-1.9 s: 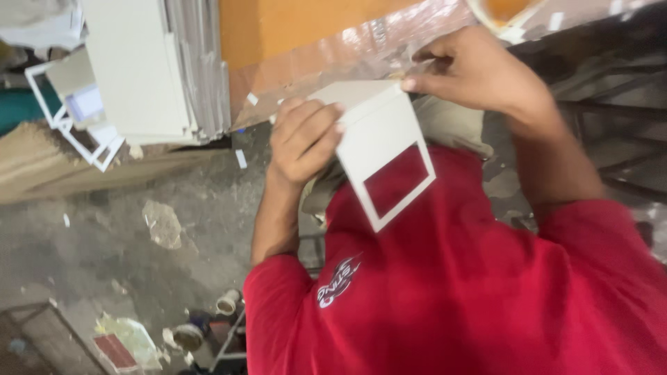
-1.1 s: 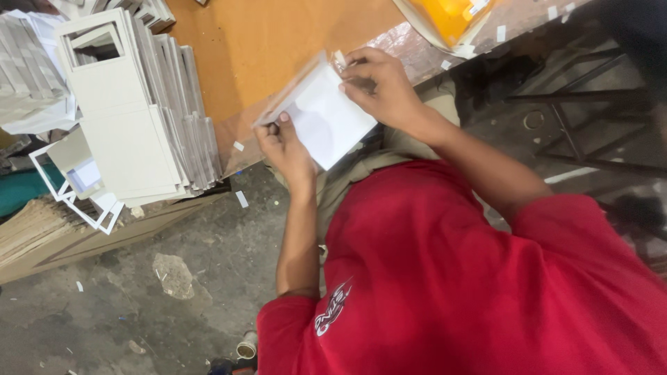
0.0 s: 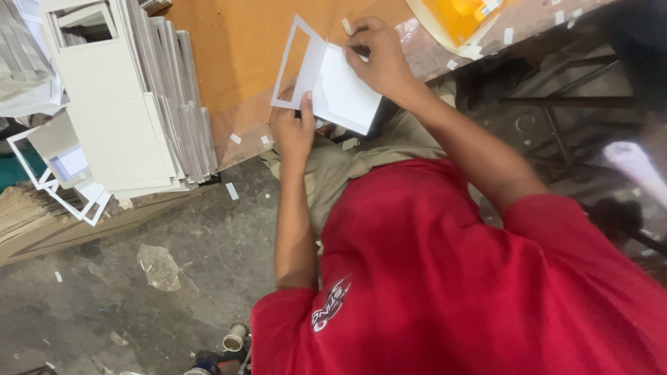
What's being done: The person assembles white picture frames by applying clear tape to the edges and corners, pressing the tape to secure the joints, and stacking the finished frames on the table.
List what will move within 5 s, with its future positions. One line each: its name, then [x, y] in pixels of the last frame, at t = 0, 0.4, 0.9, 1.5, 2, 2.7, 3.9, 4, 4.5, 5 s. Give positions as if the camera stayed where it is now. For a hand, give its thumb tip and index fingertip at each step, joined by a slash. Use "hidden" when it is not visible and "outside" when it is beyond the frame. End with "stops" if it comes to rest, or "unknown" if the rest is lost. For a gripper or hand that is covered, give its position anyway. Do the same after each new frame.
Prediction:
white cardboard frame box with window flap: [332, 82] [333, 83] [329, 85] [336, 87] [336, 79] [344, 65] [344, 60] [343, 57] [306, 22] [317, 38]
rolled white paper cone: [638, 169] [638, 169] [638, 169] [638, 169] [523, 80] outside outside outside outside outside
small piece of tape: [347, 26] [347, 28] [348, 30] [404, 64] [470, 104] [375, 5] outside outside outside outside
left hand: [307, 94]/[302, 84] [306, 93]/[302, 84] [307, 94]/[303, 86] [304, 95]/[300, 86] [302, 91]/[297, 80] [302, 86]/[295, 73] [300, 82]/[293, 72] [298, 80]/[291, 70] [253, 54]/[255, 46] [256, 50]/[191, 34]
right hand: [348, 51]/[350, 45] [347, 52]/[349, 47] [348, 55]/[349, 48] [388, 229]/[366, 219] [475, 140]/[476, 118] outside [418, 86]/outside [432, 43]/outside outside outside

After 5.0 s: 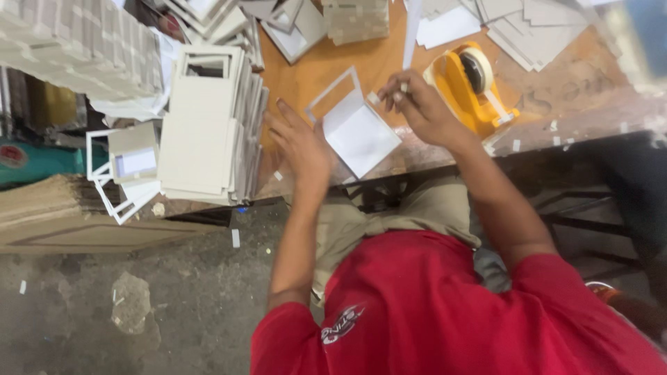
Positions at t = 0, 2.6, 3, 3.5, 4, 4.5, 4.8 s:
small piece of tape: [373, 98] [368, 124] [376, 112] [372, 110] [369, 113] [373, 116] [389, 141]
left hand: [322, 122]/[285, 100] [252, 115]/[232, 117] [318, 134]/[310, 121] [317, 143]/[323, 129] [345, 154]/[331, 133] [371, 166]/[367, 160] [371, 167]/[366, 161]
right hand: [395, 94]/[389, 82] [372, 140]/[372, 132] [378, 126]/[384, 100] [380, 120]/[380, 98] [374, 133]/[375, 106] [378, 134]/[381, 112] [390, 151]/[395, 132]

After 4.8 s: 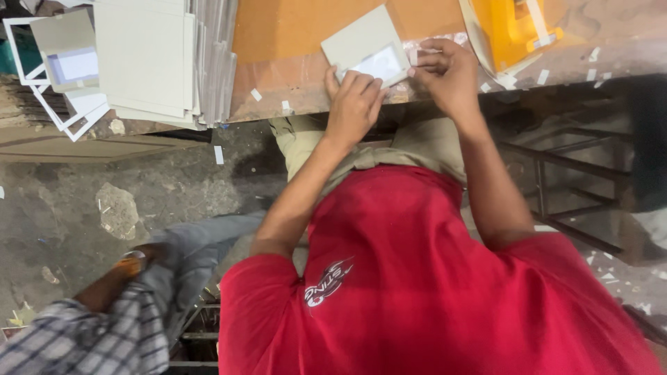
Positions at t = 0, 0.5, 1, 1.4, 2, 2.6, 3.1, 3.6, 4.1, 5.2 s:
white cardboard frame box with window flap: [365, 50] [365, 51] [368, 50] [365, 51] [367, 51] [367, 47] [377, 46] [375, 50] [388, 54] [341, 68]
small piece of tape: [413, 57] [412, 63] [413, 66] [408, 75] [407, 73] [406, 72] hidden hidden hidden hidden
left hand: [385, 92]/[381, 84] [391, 89]/[391, 80] [396, 88]/[396, 78] [396, 87]/[396, 75] [397, 87]/[397, 73] [397, 86]/[396, 73] [384, 91]/[397, 9] [386, 99]/[382, 13] [403, 105]/[373, 9] [368, 116]/[344, 62]
right hand: [411, 71]/[422, 45] [411, 77]/[417, 54] [415, 80]/[421, 59] [416, 80]/[442, 52] [412, 73]/[435, 59] [408, 73]/[429, 65] [409, 76]/[432, 63] [417, 80]/[444, 60] [447, 72]/[476, 52] [544, 54]/[567, 44]

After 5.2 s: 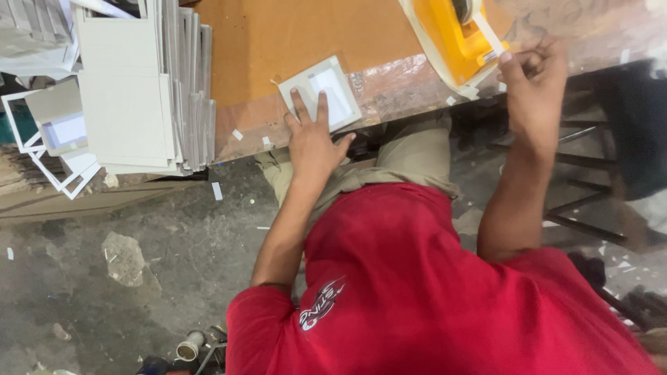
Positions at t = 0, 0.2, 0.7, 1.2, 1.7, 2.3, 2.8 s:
white cardboard frame box with window flap: [320, 96] [321, 93] [323, 84] stops
small piece of tape: hidden hidden [538, 64] [367, 107] [358, 109] [359, 105] [356, 101]
left hand: [352, 137]/[321, 91] [350, 134]/[321, 88] [355, 136]/[324, 74] [342, 124]/[316, 66] [342, 124]/[316, 70] [343, 122]/[314, 72] [343, 120]/[310, 66]
right hand: [506, 56]/[527, 44] [505, 63]/[522, 57] [543, 80]/[557, 67] [378, 109]/[392, 92] [362, 100]/[378, 87] [366, 96]/[381, 85] [364, 95]/[381, 82]

